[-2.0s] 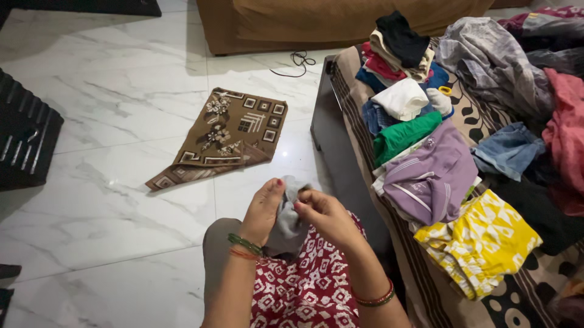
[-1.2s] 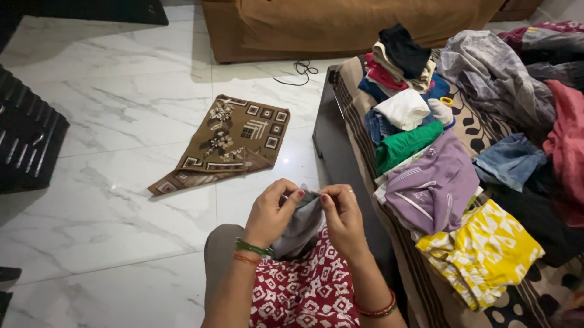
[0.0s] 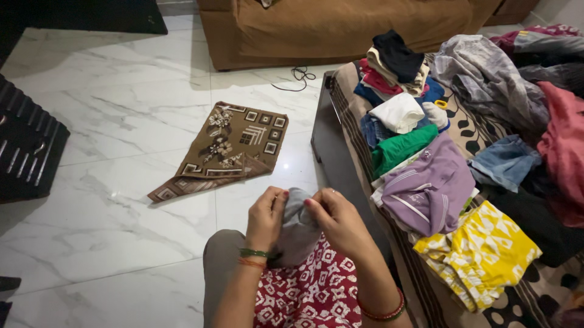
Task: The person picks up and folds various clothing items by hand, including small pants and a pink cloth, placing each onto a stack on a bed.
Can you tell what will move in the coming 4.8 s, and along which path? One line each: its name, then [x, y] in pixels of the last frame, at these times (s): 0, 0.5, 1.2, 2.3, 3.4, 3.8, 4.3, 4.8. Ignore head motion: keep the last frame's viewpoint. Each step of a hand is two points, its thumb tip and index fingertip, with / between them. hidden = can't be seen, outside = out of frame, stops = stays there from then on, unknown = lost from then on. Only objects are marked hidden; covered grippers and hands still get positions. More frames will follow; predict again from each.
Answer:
small grey pants with yellow stripes: [296, 228] [305, 227] [295, 223] [305, 222] [297, 214] [300, 224] [303, 228] [289, 220]
left hand: [284, 192]/[284, 195] [306, 206]/[303, 208] [281, 194]/[287, 200] [269, 194]/[280, 200] [283, 200]/[288, 200] [282, 199]/[272, 192] [303, 204]/[306, 196] [274, 190]/[282, 192]
right hand: [308, 202]/[314, 211] [322, 186]/[325, 197] [297, 211]/[299, 210] [331, 191]/[323, 203] [312, 195]/[310, 188] [320, 188]/[316, 181] [314, 179]/[311, 173] [316, 175]/[313, 168]

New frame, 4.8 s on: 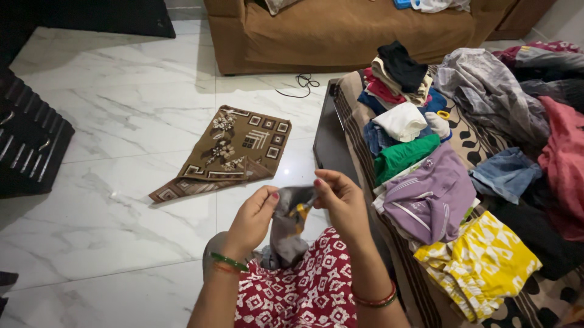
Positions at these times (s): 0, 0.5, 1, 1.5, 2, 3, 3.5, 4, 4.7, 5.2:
small grey pants with yellow stripes: [290, 225] [285, 220] [291, 197] [286, 166] [293, 187] [307, 197] [321, 233] [312, 230] [291, 218] [283, 228]
left hand: [275, 195]/[283, 197] [263, 184]/[275, 177] [278, 140]/[293, 134] [281, 229]/[231, 219] [230, 186]/[249, 172] [288, 207]/[285, 202] [282, 217]/[262, 211] [255, 201]/[272, 198] [267, 220]/[259, 197] [254, 203]/[274, 194]
right hand: [318, 182]/[315, 174] [322, 188]/[317, 193] [279, 220]/[282, 207] [342, 114]/[315, 112] [390, 149]/[367, 134] [332, 185]/[316, 184] [359, 229]/[328, 206] [355, 194]/[382, 185] [332, 178]/[326, 187] [335, 185]/[340, 180]

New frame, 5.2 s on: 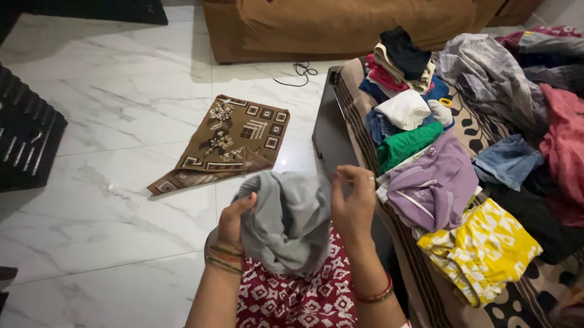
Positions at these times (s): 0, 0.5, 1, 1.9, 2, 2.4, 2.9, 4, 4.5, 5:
small grey pants with yellow stripes: [285, 221] [277, 216] [283, 209] [268, 226] [266, 222] [270, 224] [283, 221] [268, 210] [285, 223] [270, 219]
left hand: [255, 196]/[275, 187] [278, 224]/[289, 203] [276, 210]/[282, 204] [250, 218]/[261, 219] [255, 216]/[267, 207] [257, 231]/[275, 198] [256, 204]/[271, 201] [260, 208]/[272, 200] [293, 245]/[298, 219] [258, 203]/[276, 199]
right hand: [338, 177]/[343, 172] [294, 218]/[293, 199] [307, 198]/[300, 195] [298, 221]/[292, 220] [295, 219]/[287, 214] [289, 210]/[298, 185] [305, 189]/[306, 196] [289, 212]/[293, 197] [308, 188]/[309, 176] [290, 219]/[295, 198]

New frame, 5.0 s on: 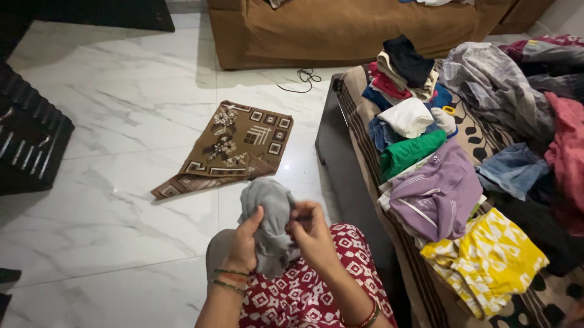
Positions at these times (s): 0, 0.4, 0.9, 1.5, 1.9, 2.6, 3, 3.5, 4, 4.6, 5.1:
small grey pants with yellow stripes: [271, 223] [276, 228] [295, 218] [315, 213] [303, 204] [304, 215] [288, 230] [300, 212] [301, 214] [285, 226] [302, 228]
left hand: [259, 207]/[277, 204] [274, 239]/[284, 223] [268, 215]/[266, 211] [266, 197]/[266, 198] [297, 211]/[295, 203] [285, 196]/[294, 199] [289, 208]/[292, 212] [276, 199]/[275, 202] [286, 201]/[291, 204] [265, 197]/[273, 197] [293, 217]/[293, 222]
right hand: [291, 223]/[296, 203] [285, 240]/[282, 233] [341, 184]/[331, 189] [361, 176]/[352, 176] [327, 189]/[321, 191] [326, 209]/[330, 196] [299, 235]/[297, 229] [335, 189]/[327, 183] [284, 240]/[284, 234] [290, 229]/[289, 202] [321, 197]/[313, 194]

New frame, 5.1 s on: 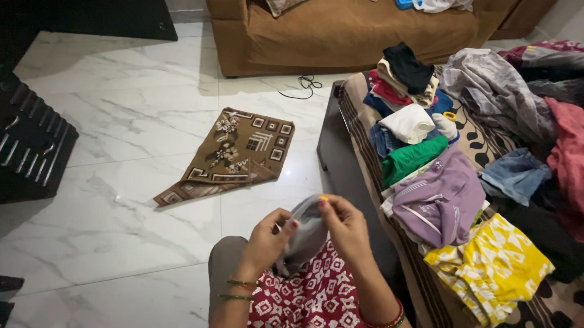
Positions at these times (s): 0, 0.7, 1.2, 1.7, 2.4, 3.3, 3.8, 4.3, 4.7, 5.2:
small grey pants with yellow stripes: [304, 235] [295, 238] [295, 239] [291, 235] [302, 226] [294, 232] [295, 237] [293, 235] [289, 227] [316, 170]
left hand: [295, 223]/[295, 228] [283, 207]/[293, 217] [280, 211]/[292, 210] [270, 206]/[286, 204] [281, 210]/[274, 210] [265, 202]/[281, 199] [297, 228]/[282, 205] [269, 203]/[286, 211] [265, 189]/[266, 191] [285, 163]/[278, 137]
right hand: [323, 203]/[316, 200] [307, 227]/[307, 221] [316, 232]/[319, 228] [307, 227]/[308, 202] [335, 203]/[324, 185] [313, 218]/[316, 213] [323, 207]/[312, 197] [313, 230]/[317, 203] [375, 191]/[371, 178] [315, 160]/[298, 158]

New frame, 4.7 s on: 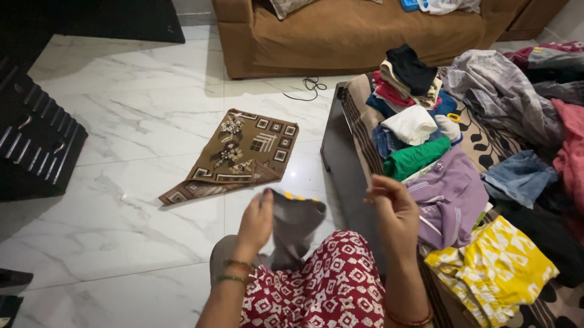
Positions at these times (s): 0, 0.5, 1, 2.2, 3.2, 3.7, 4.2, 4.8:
small grey pants with yellow stripes: [292, 228] [319, 172] [321, 157] [277, 199] [283, 163] [279, 149] [288, 173] [294, 177]
left hand: [268, 190]/[269, 191] [288, 164]/[281, 138] [243, 199]/[261, 190] [253, 176]/[249, 143] [225, 113]/[220, 98] [225, 111]/[222, 77] [243, 136]/[244, 105] [232, 146]/[260, 140]
right hand: [377, 193]/[374, 179] [319, 162]/[301, 159] [411, 104]/[366, 98] [300, 170]/[290, 167] [353, 137]/[358, 124] [357, 106]/[361, 94] [354, 132]/[352, 111] [355, 147]/[363, 129]

